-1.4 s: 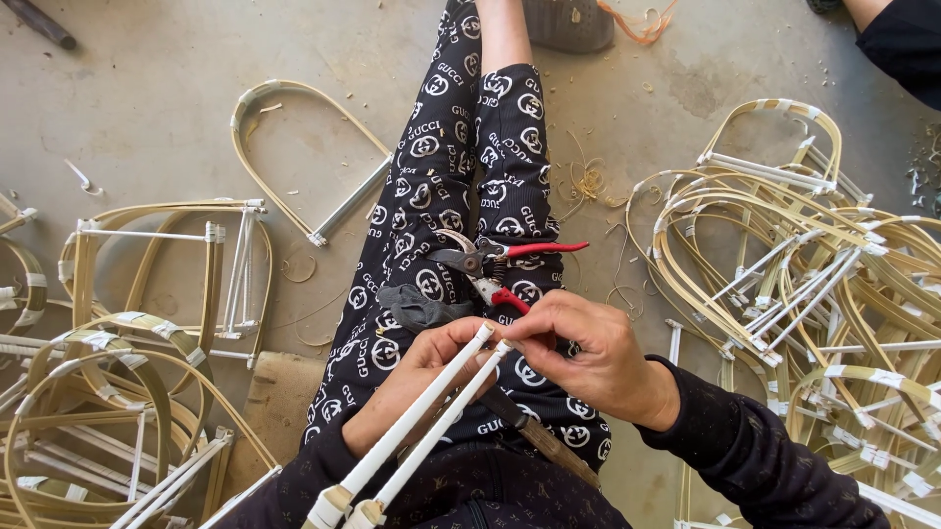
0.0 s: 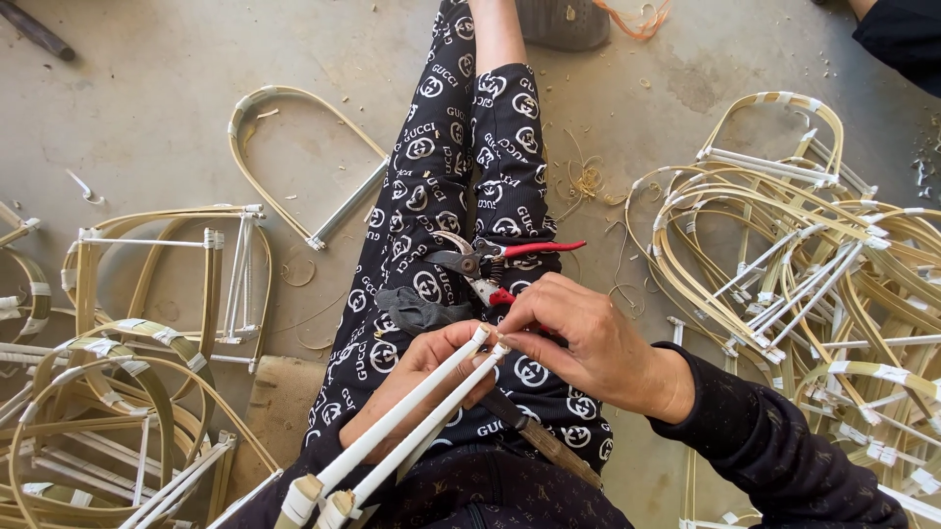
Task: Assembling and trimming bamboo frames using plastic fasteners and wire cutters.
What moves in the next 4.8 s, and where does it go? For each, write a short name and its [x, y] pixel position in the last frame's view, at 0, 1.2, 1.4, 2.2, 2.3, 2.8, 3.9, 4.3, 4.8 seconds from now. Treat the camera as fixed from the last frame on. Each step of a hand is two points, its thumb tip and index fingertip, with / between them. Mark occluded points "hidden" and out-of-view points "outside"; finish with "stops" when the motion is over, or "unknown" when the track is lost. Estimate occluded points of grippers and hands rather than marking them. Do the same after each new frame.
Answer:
U-shaped bamboo frame with white crossbars: [400, 429] [416, 444] [396, 443] [353, 437] [340, 418] [380, 346] [361, 291] [337, 313] [398, 366]
green-handled scissors: hidden [572, 305] [572, 305] [572, 305] [572, 305] [572, 305] [547, 273] [587, 271] [584, 276]
left hand: [482, 352]/[501, 349] [466, 365]/[481, 346] [466, 370]/[482, 353] [451, 371]/[470, 362] [448, 385]/[462, 372] [403, 300]/[420, 287] [481, 287]/[514, 266] [444, 264]/[465, 242] [399, 284]/[417, 270]
right hand: [508, 344]/[507, 331] [495, 379]/[508, 370] [500, 361]/[507, 353] [478, 370]/[505, 374] [482, 373]/[504, 382] [566, 344]/[578, 313] [530, 282]/[572, 239] [560, 288]/[586, 271] [525, 301]/[544, 239]

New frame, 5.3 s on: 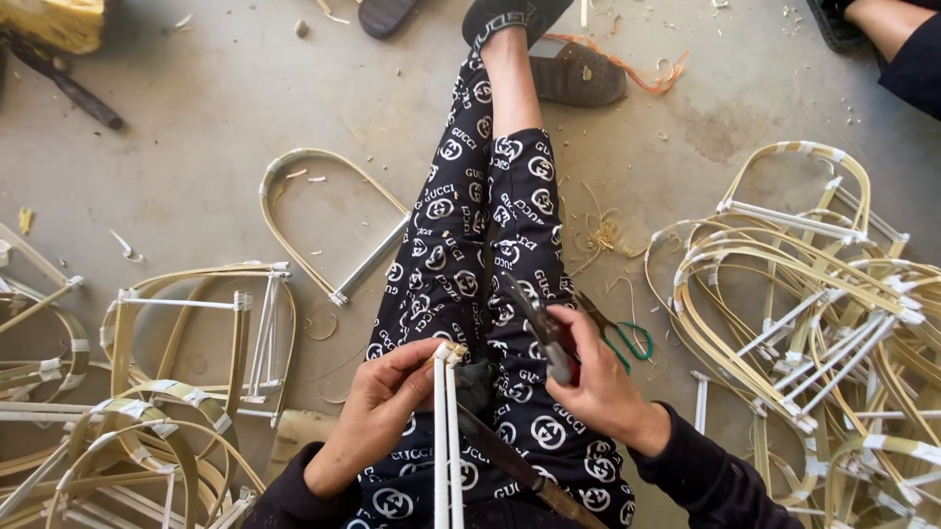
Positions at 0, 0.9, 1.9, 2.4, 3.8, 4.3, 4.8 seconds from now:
U-shaped bamboo frame with white crossbars: [447, 448] [477, 462] [426, 412] [433, 335] hidden hidden hidden
U-shaped bamboo frame with white crossbars: [331, 223] [331, 223] [331, 223] [331, 223] [326, 220] [407, 310] [436, 419]
red-handled pruning shears: [541, 331] [507, 371] [531, 319] [498, 331] [510, 332] [517, 339] [651, 310]
left hand: [436, 369]/[455, 349] [468, 380]/[487, 367] [452, 311]/[471, 306] [334, 271]/[338, 247] [326, 274]/[328, 263] [326, 290]/[299, 259] [432, 349]/[451, 324]
right hand: [548, 373]/[545, 314] [519, 371]/[520, 349] [503, 357]/[506, 305] [519, 376]/[512, 309] [678, 324]/[664, 298] [521, 368]/[520, 294] [587, 318]/[603, 270]

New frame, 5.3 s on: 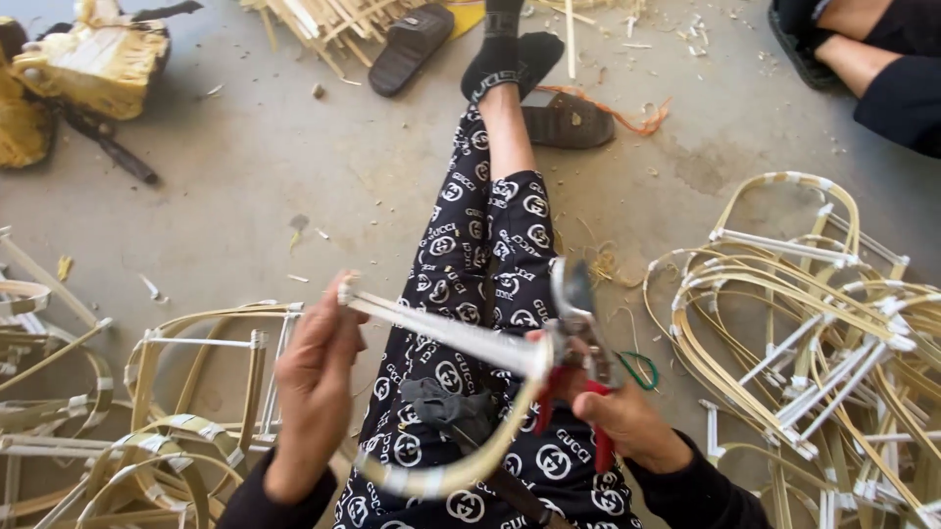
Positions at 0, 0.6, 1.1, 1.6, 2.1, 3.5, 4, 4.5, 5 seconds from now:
U-shaped bamboo frame with white crossbars: [444, 379] [502, 456] [498, 489] [470, 501] [413, 483] [803, 344] hidden hidden hidden
U-shaped bamboo frame with white crossbars: [198, 382] [198, 382] [198, 382] [198, 382] [198, 382] [198, 382] [132, 345] [268, 465] [445, 491]
red-handled pruning shears: [579, 353] [530, 367] [531, 417] [525, 435] [532, 377] [514, 339] [514, 339] [509, 336] [594, 377]
left hand: [360, 328]/[356, 284] [499, 391]/[508, 369] [481, 422]/[496, 411] [477, 435]/[500, 415] [432, 400]/[453, 376] [348, 347]/[332, 312] [179, 369]/[119, 347] [255, 349]/[276, 324] [449, 412]/[465, 387]
right hand: [554, 386]/[540, 334] [515, 408]/[514, 348] [558, 418]/[556, 365] [526, 453]/[523, 380] [527, 386]/[536, 359] [793, 385]/[790, 374] [637, 367]/[640, 335] [520, 370]/[528, 309] [587, 406]/[574, 356]

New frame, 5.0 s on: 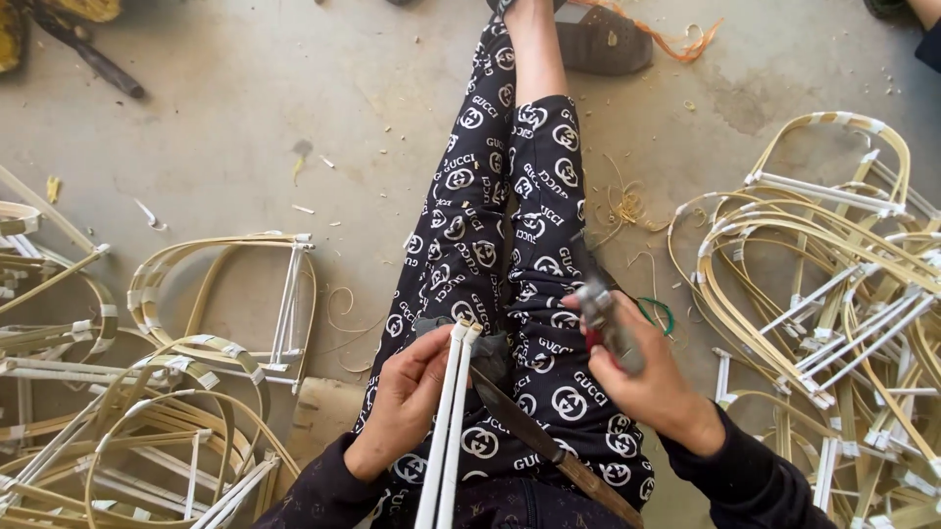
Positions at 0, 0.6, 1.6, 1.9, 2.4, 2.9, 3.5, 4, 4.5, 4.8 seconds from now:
U-shaped bamboo frame with white crossbars: [445, 433] [487, 439] [471, 415] [472, 395] [498, 435] [486, 441] [485, 443] [489, 447] [378, 424] [363, 380]
red-handled pruning shears: [604, 323] [582, 329] [575, 314] [586, 300] [555, 334] [543, 348] [531, 369] [532, 372] [524, 312] [532, 290]
left hand: [451, 356]/[468, 331] [470, 365]/[486, 339] [410, 334]/[420, 297] [392, 439]/[401, 436] [472, 356]/[487, 329] [471, 361]/[483, 340] [464, 367]/[476, 343] [467, 375]/[480, 350] [410, 337]/[435, 327] [362, 303]/[367, 266]
right hand: [595, 353]/[583, 302] [570, 366]/[579, 298] [546, 334]/[551, 320] [558, 330]/[533, 307] [533, 375]/[519, 336] [562, 352]/[562, 301] [533, 405]/[531, 323] [538, 396]/[536, 321] [529, 321]/[541, 306] [525, 330]/[545, 247]

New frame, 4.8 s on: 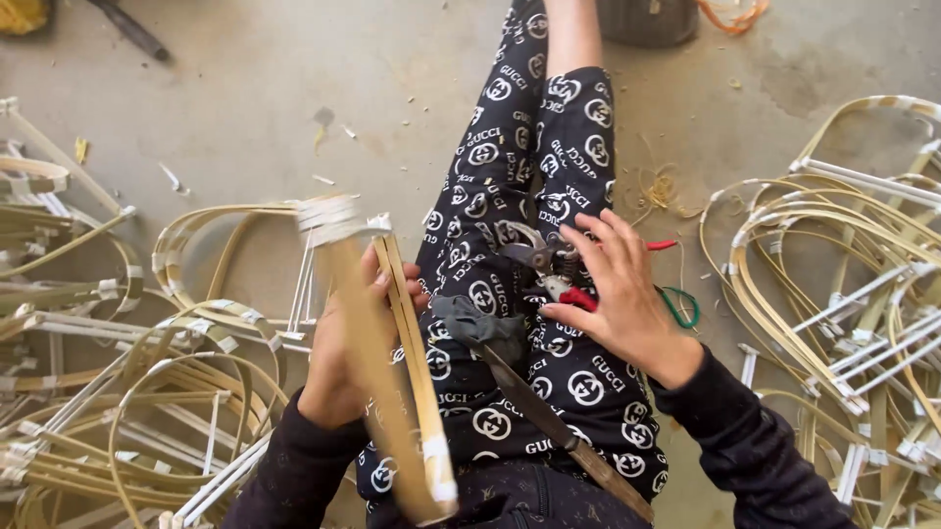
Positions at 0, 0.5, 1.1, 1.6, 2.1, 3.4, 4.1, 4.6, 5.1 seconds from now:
U-shaped bamboo frame with white crossbars: [382, 353] [523, 312] [553, 328] [571, 463] [479, 371] [552, 412] [612, 434] [643, 416] [657, 419]
wooden-handled knife: [566, 438] [566, 438] [566, 438] [566, 438] [537, 403] [508, 428] [565, 420] [544, 429] [536, 442]
left hand: [383, 277]/[388, 240] [455, 353]/[442, 258] [509, 382]/[511, 283] [486, 322]/[511, 333] [450, 359]/[475, 344] [456, 372]/[477, 366] [452, 383]/[470, 372] [474, 373]/[491, 364] [475, 383]/[493, 373]
right hand: [547, 312]/[572, 227] [592, 311]/[580, 287] [589, 318]/[570, 299] [585, 377]/[565, 383] [525, 403]/[527, 375] [511, 425]/[496, 384] [546, 399]/[530, 376] [541, 413]/[527, 384] [534, 424]/[516, 392]

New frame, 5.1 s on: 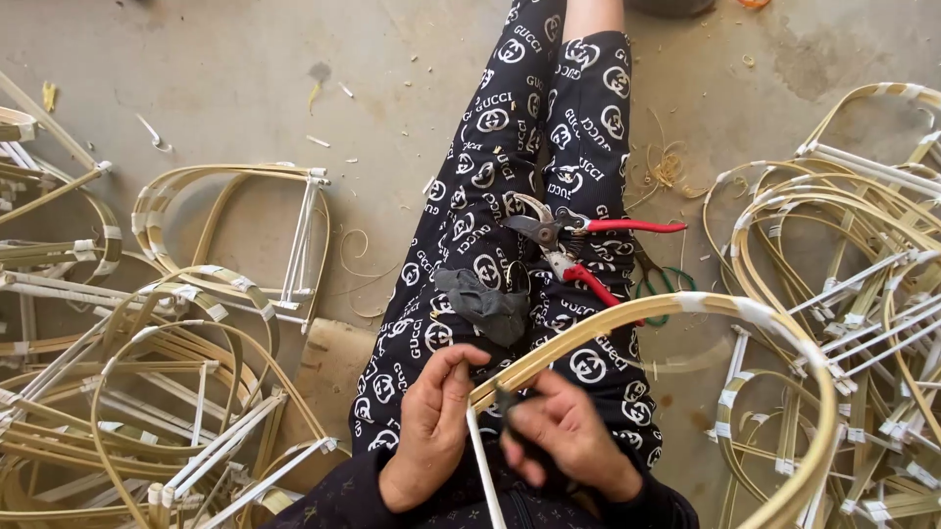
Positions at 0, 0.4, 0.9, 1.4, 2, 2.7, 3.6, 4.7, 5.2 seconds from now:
U-shaped bamboo frame with white crossbars: [647, 414] [642, 422] [612, 424] [642, 417] [578, 450] [517, 481] [520, 462] stops
wooden-handled knife: [523, 433] [514, 440] [579, 417] [511, 459] [529, 443] [526, 454] [518, 453] [487, 459] [486, 460]
left hand: [464, 372]/[482, 362] [460, 373]/[479, 364] [470, 393]/[497, 391] [477, 381]/[501, 381] [432, 417]/[458, 417] [367, 481]/[389, 473] [461, 419]/[489, 415] [432, 459]/[459, 438] [435, 459]/[464, 441]
right hand: [521, 415]/[504, 381] [511, 425]/[494, 392] [571, 375]/[557, 345] [504, 437]/[490, 387] [527, 415]/[517, 394] [526, 430]/[511, 419] [506, 424]/[492, 395] [482, 444]/[474, 455] [490, 443]/[479, 450]

